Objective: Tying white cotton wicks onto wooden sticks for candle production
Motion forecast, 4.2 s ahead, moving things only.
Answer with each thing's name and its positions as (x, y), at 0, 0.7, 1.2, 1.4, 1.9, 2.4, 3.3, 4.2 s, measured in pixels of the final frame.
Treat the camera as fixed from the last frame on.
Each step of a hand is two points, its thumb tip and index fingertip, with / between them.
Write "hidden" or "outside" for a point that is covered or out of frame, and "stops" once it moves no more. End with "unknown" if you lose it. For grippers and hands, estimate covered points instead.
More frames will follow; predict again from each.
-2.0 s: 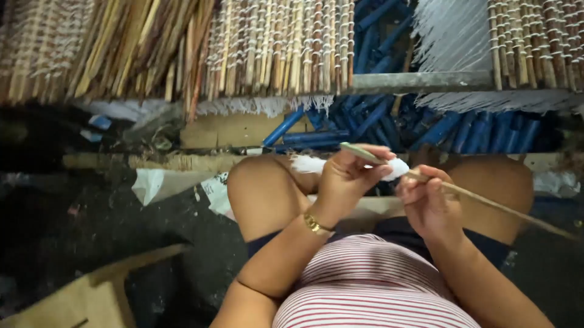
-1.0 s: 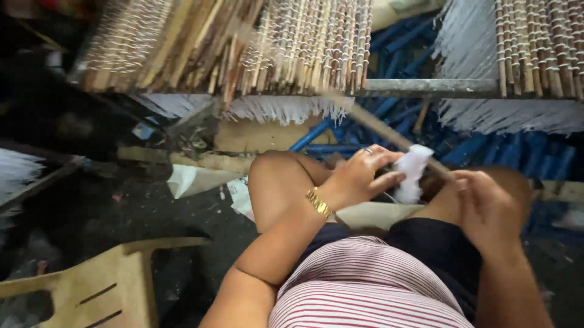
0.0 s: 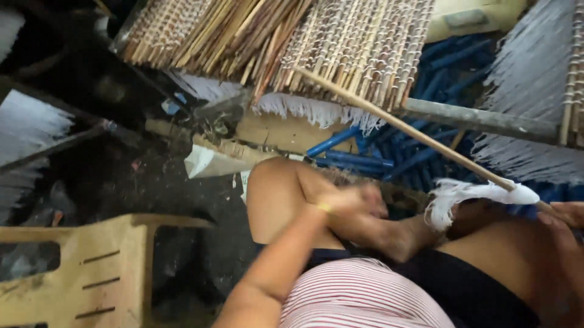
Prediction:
long wooden stick with greenish tip: (443, 149) (455, 189) (435, 187) (415, 185) (422, 187) (426, 184) (429, 192) (425, 191)
bundle of white cotton wicks: (474, 191) (456, 229) (439, 209) (436, 215) (446, 218) (434, 217) (422, 216) (437, 219)
left hand: (374, 197)/(376, 196) (325, 134)/(333, 132) (422, 213)/(432, 199) (416, 210)/(426, 209) (428, 221)/(433, 213) (407, 202)/(413, 188) (394, 188)/(404, 194) (419, 209)/(428, 208)
right hand: (543, 212)/(552, 209) (501, 218)/(497, 196) (477, 210)/(464, 195) (454, 207)/(456, 204) (477, 211)/(462, 210) (462, 207)/(465, 208) (438, 204)/(467, 216) (448, 210)/(461, 207)

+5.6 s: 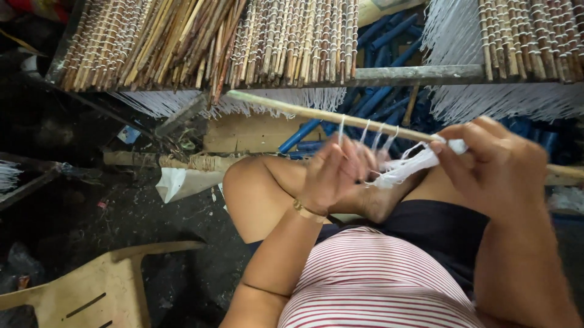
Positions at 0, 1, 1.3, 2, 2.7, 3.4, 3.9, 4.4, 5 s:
long wooden stick with greenish tip: (409, 134) (428, 109) (478, 66) (401, 121) (413, 112) (429, 100) (441, 91) (417, 125) (411, 128)
bundle of white cotton wicks: (415, 162) (426, 135) (468, 115) (409, 155) (429, 142) (445, 141) (456, 141) (431, 150) (412, 157)
left hand: (350, 152)/(353, 160) (320, 325)/outside (361, 212)/(368, 204) (344, 121)/(357, 139) (295, 106)/(305, 118) (301, 133)/(312, 138) (355, 108)/(358, 76) (425, 152)/(427, 142) (369, 129)/(376, 130)
right hand: (434, 141)/(442, 138) (444, 107)/(453, 108) (502, 80)/(516, 78) (431, 127)/(439, 127) (448, 120)/(457, 119) unknown

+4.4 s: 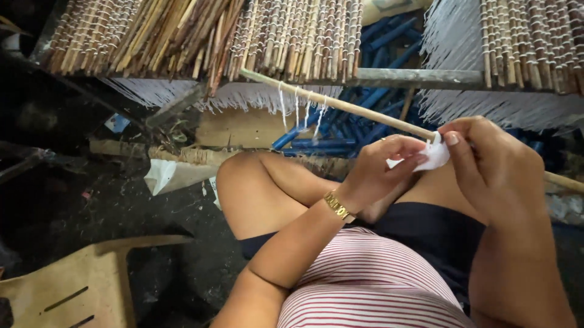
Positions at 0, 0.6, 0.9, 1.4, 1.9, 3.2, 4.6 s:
long wooden stick with greenish tip: (415, 130) (409, 133) (401, 131) (400, 135) (404, 135) (391, 124) (365, 112)
bundle of white cotton wicks: (427, 156) (408, 162) (413, 163) (408, 168) (406, 166) (398, 153) (423, 157)
left hand: (421, 158)/(423, 148) (368, 132)/(374, 133) (403, 155)/(405, 148) (392, 147)/(395, 142) (373, 142)/(382, 132) (318, 114)/(326, 125) (402, 151)/(414, 147)
right hand: (455, 135)/(445, 134) (426, 143)/(438, 142) (439, 139)/(432, 140) (418, 147)/(434, 147) (417, 149)/(434, 146) (421, 135)/(419, 128) (450, 142)/(448, 130)

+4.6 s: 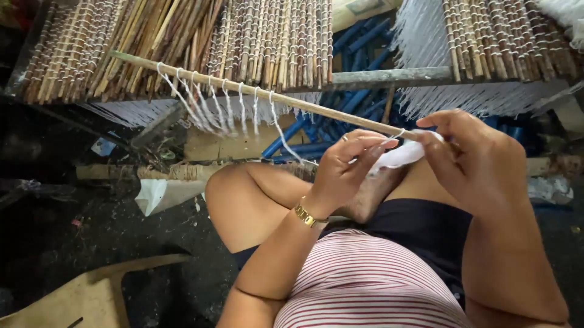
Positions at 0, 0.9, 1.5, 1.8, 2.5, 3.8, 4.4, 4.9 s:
long wooden stick with greenish tip: (342, 116) (331, 108) (326, 115) (324, 109) (324, 116) (343, 82) (351, 83) (276, 99)
bundle of white cotton wicks: (401, 154) (398, 153) (395, 161) (400, 160) (395, 157) (423, 136) (434, 129) (412, 155)
left hand: (381, 150)/(392, 145) (375, 143)/(377, 137) (364, 141)/(369, 136) (377, 147)/(384, 142) (333, 131)/(339, 134) (290, 110)/(307, 129) (354, 113)/(372, 92) (397, 156)/(401, 156)
right hand: (425, 138)/(423, 126) (426, 136)/(419, 131) (405, 140)/(418, 142) (408, 136)/(423, 138) (420, 137)/(409, 126) (453, 99)/(449, 99) (462, 100)/(461, 94) (432, 143)/(422, 129)

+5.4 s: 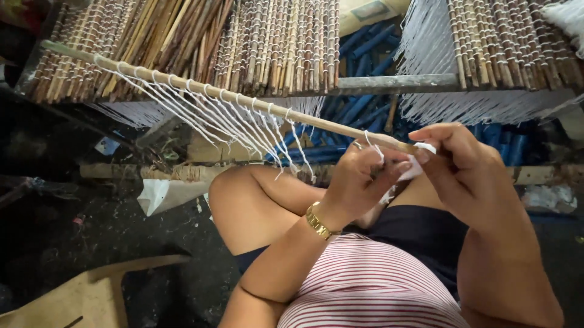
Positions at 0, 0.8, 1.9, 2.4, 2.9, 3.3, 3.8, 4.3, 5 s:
long wooden stick with greenish tip: (278, 110) (276, 100) (276, 99) (280, 95) (293, 107) (285, 112) (279, 107) (281, 102) (272, 92)
bundle of white cotton wicks: (411, 167) (400, 167) (399, 164) (399, 166) (410, 163) (403, 164) (406, 164) (407, 161) (393, 153)
left hand: (400, 166)/(393, 167) (382, 154)/(385, 150) (363, 147)/(376, 149) (377, 149)/(383, 147) (346, 139)/(348, 137) (356, 148)/(364, 145) (371, 157)/(378, 152) (350, 138)/(357, 137) (301, 119)/(313, 129)
right hand: (425, 154)/(416, 141) (415, 148)/(416, 140) (416, 147)/(423, 147) (420, 145)/(426, 147) (438, 146)/(423, 136) (429, 148)/(424, 141) (432, 146)/(427, 143) (435, 142)/(431, 139) (414, 139)/(417, 134)

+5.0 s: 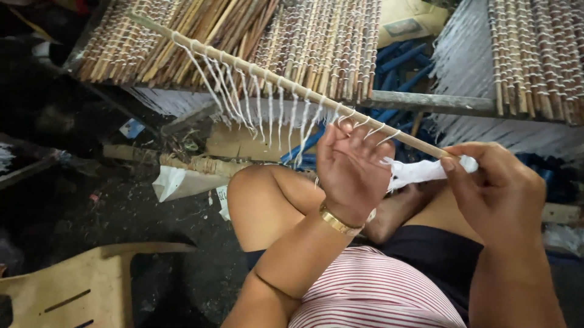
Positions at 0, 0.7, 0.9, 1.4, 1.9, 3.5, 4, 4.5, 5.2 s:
long wooden stick with greenish tip: (310, 95) (348, 49) (316, 78) (280, 92) (285, 92) (164, 120) (202, 111) (273, 115) (258, 105)
bundle of white cotton wicks: (424, 170) (471, 146) (445, 154) (450, 171) (453, 171) hidden (470, 239) (497, 236) (497, 236)
left hand: (337, 125)/(349, 135) (336, 168)/(342, 174) (425, 163)/(429, 144) (422, 168)/(407, 176) (431, 181)/(422, 164) (284, 139)/(296, 129) (327, 149)/(337, 142) (419, 164)/(424, 156) (399, 163)/(406, 165)
right hand: (449, 158)/(452, 154) (503, 118)/(505, 109) (486, 134)/(466, 128) (461, 162)/(455, 151) (468, 161)/(460, 153) unknown

